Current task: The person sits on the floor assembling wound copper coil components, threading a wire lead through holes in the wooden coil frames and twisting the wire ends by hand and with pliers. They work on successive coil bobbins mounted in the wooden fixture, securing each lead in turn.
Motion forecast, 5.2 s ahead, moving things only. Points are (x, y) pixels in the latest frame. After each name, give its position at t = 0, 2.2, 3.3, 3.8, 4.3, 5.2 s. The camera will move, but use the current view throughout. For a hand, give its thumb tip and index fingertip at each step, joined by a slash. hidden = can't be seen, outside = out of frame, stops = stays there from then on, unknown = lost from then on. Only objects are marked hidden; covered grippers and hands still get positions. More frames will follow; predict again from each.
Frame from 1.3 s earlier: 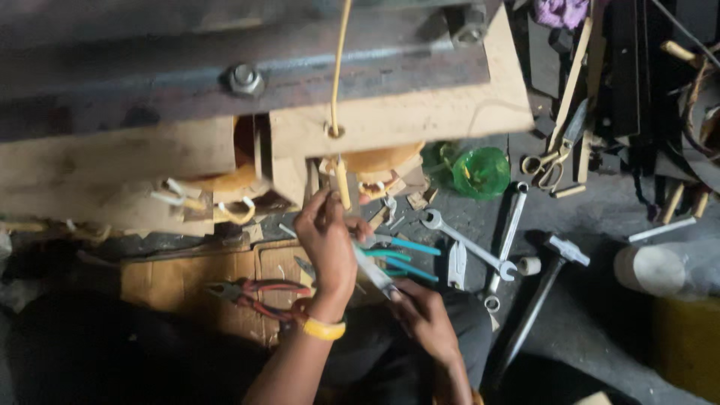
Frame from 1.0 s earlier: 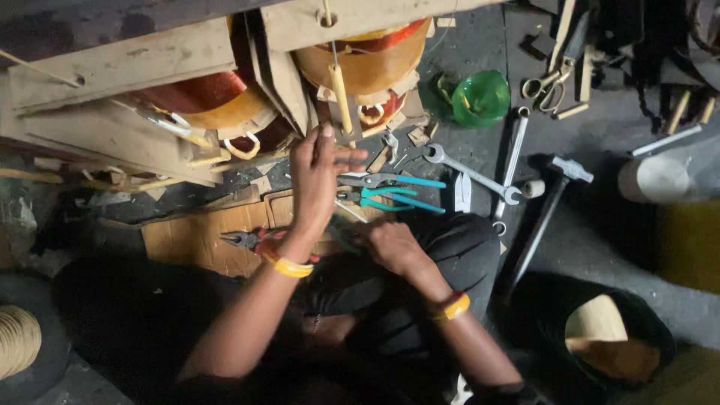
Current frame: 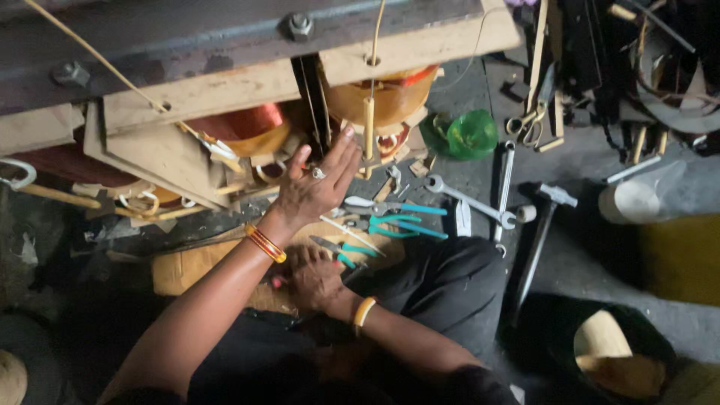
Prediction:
red-handled combination pliers: (281, 281) (383, 180) (382, 231) (371, 200) (340, 260) (349, 265)
left hand: (346, 168)/(357, 147) (333, 184)/(339, 178) (343, 176)/(338, 167) (345, 165)/(337, 158) (316, 216)/(317, 199) (313, 170)/(313, 161)
right hand: (285, 281)/(294, 255) (376, 224)/(362, 228) (373, 243)/(360, 235) (363, 224)/(367, 219) (371, 243)/(356, 213) (370, 155)/(366, 148)

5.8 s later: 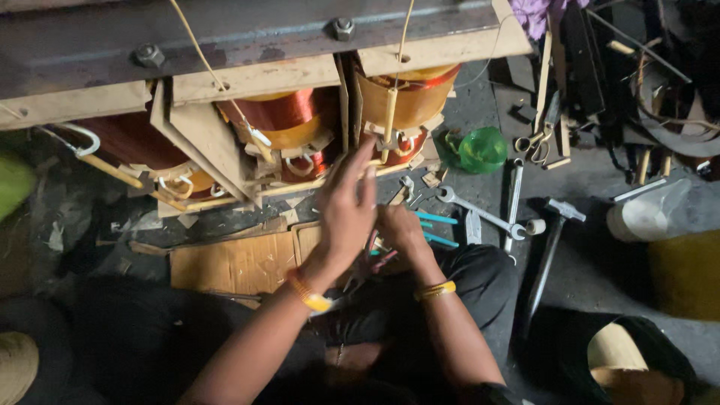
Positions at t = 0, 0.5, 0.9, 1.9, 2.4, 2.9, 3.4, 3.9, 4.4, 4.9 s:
red-handled combination pliers: (367, 266) (367, 266) (367, 266) (388, 233) (365, 187) (363, 189) (366, 190) (365, 200) (380, 195) (371, 194)
left hand: (368, 171)/(363, 145) (388, 153)/(374, 99) (310, 200)/(315, 190) (343, 184)/(343, 172) (341, 190)/(341, 178) (339, 195)/(337, 183) (341, 194)/(340, 182) stops
right hand: (375, 225)/(378, 219) (368, 234)/(373, 229) (385, 265)/(381, 244) (383, 266)/(364, 246) (368, 223)/(369, 214) (360, 226)/(358, 222) (364, 226)/(364, 218) (372, 228)/(369, 223) (373, 229)/(371, 221) (365, 229)/(363, 223)

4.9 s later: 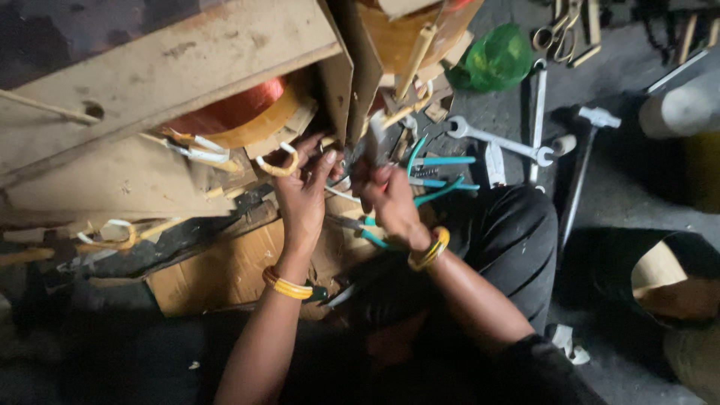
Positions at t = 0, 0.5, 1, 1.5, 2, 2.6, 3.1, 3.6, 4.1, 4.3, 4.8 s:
red-handled combination pliers: (378, 158) (377, 211) (377, 227) (382, 234) (339, 268) (313, 301) stops
steel-bladed knife: (342, 296) (342, 296) (342, 296) (342, 296) (342, 296) (342, 296) (342, 296) hidden hidden hidden (402, 228)
teal-handled side cutters: (425, 178) (425, 178) (425, 178) (425, 178) (425, 178) (415, 166) (339, 231) (391, 195) (418, 176) stops
thin copper wire lead: (340, 155) (334, 152) (282, 176) (278, 187) (298, 163) (302, 192) (308, 207) (318, 204) (307, 206) hidden hidden
left hand: (332, 152)/(328, 136) (329, 141)/(323, 132) (240, 170)/(284, 162) (267, 203)/(273, 193) (285, 198)/(285, 195) (299, 220)/(295, 221) (305, 220)/(299, 225) (311, 240)/(312, 224) (296, 247)/(303, 226) (312, 246)/(310, 233) (343, 253)/(335, 241)
right hand: (368, 187)/(364, 180) (365, 218)/(382, 196) (370, 201)/(373, 182) (378, 214)/(382, 191) (365, 239)/(364, 208) (422, 163)/(419, 137) (352, 238)/(354, 226) (399, 210)/(395, 187) (388, 243)/(388, 237) (382, 254)/(375, 245) (434, 226)/(424, 216)

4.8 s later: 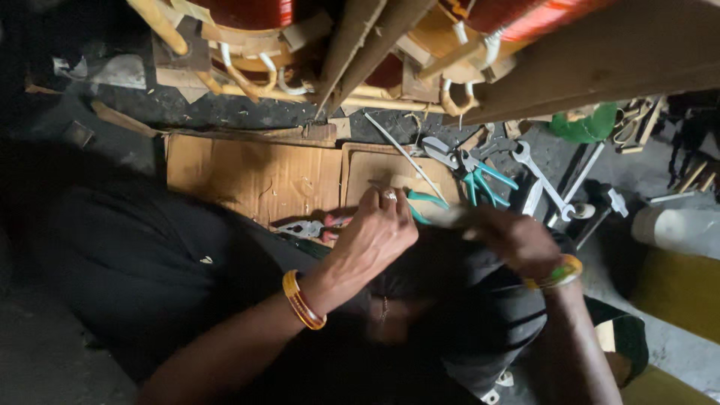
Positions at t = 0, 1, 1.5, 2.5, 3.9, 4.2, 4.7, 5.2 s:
steel-bladed knife: (456, 219) hidden hidden hidden hidden (347, 148) (382, 134) hidden
thin copper wire lead: hidden hidden hidden (379, 148) (353, 128) (367, 135) (355, 144) (359, 143)
left hand: (392, 216)/(389, 202) (399, 222)/(387, 218) (405, 217)/(401, 197) (357, 182)/(366, 178) (318, 169)/(326, 171) (332, 176)/(340, 175) (335, 178)/(341, 174) (330, 183)/(333, 174)
right hand: (471, 231)/(464, 218) (463, 163)/(462, 158) (463, 171)/(458, 161) (406, 169)/(404, 155) (375, 165)/(376, 145) (376, 167)/(375, 146) (379, 157)/(382, 144) (356, 164)/(360, 150)

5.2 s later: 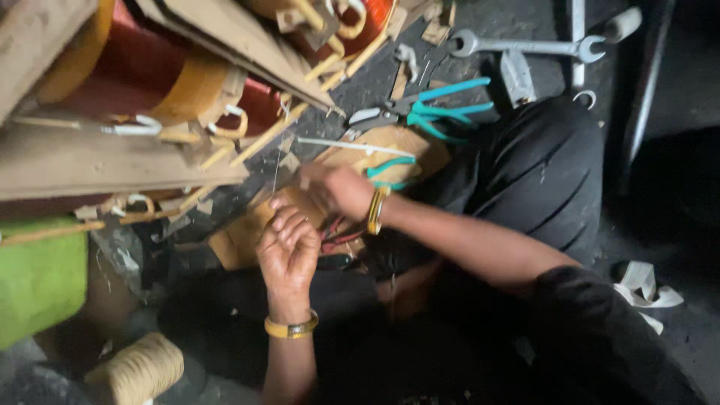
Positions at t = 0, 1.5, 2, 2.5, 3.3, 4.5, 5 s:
teal-handled side cutters: (428, 116) (428, 116) (427, 96) (333, 194) (323, 218) (330, 211) hidden
long white insulating sleeve: (354, 146) (259, 219) (300, 186) (305, 211) (314, 237) (346, 235) (341, 227)
left hand: (275, 214)/(274, 207) (255, 201)/(252, 186) (304, 189)/(310, 182) (294, 192)/(292, 168) (316, 215)/(319, 186) (351, 225)/(359, 200) (333, 176)/(339, 169)
right hand: (314, 177)/(307, 166) (413, 156)/(402, 128) (455, 103)/(464, 64) (383, 182)/(370, 170) (364, 212)/(361, 205) (358, 172)/(350, 163) (362, 190)/(359, 181)

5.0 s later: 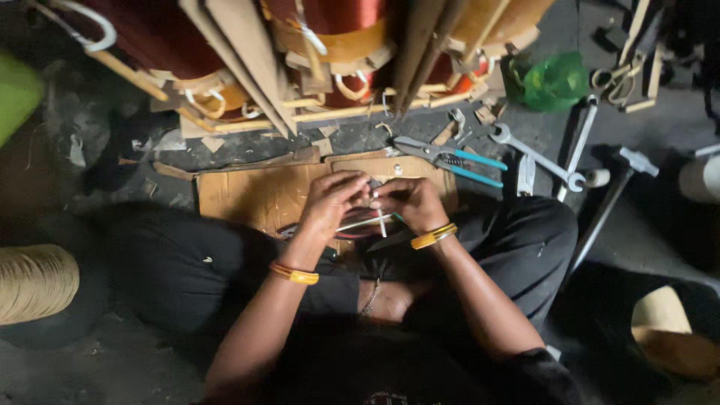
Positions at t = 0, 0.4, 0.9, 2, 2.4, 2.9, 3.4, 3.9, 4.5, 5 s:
short white sleeve piece: (380, 218) (368, 227) (370, 229) (365, 223) (366, 220) (366, 200) (360, 178) (364, 177) (355, 165) (354, 143)
thin copper wire lead: hidden (366, 147) (364, 146) (364, 147) (365, 145) (352, 138) (354, 131) (363, 126) (359, 122) (363, 113)
left hand: (362, 181)/(367, 178) (361, 185)/(364, 179) (362, 184)/(365, 178) (363, 185)/(366, 181) (367, 183)/(369, 179) (359, 173)/(364, 172) (344, 145)/(354, 140) (360, 149)/(370, 150) (362, 138)/(359, 128) (357, 142)/(358, 141)
right hand: (376, 205)/(376, 196) (363, 213)/(365, 205) (367, 210)/(365, 205) (367, 202)/(365, 197) (368, 198)/(367, 195) (366, 180)/(370, 178) (362, 182)/(353, 186) (363, 180)/(358, 175) (357, 185)/(352, 186) (355, 187)/(352, 191)

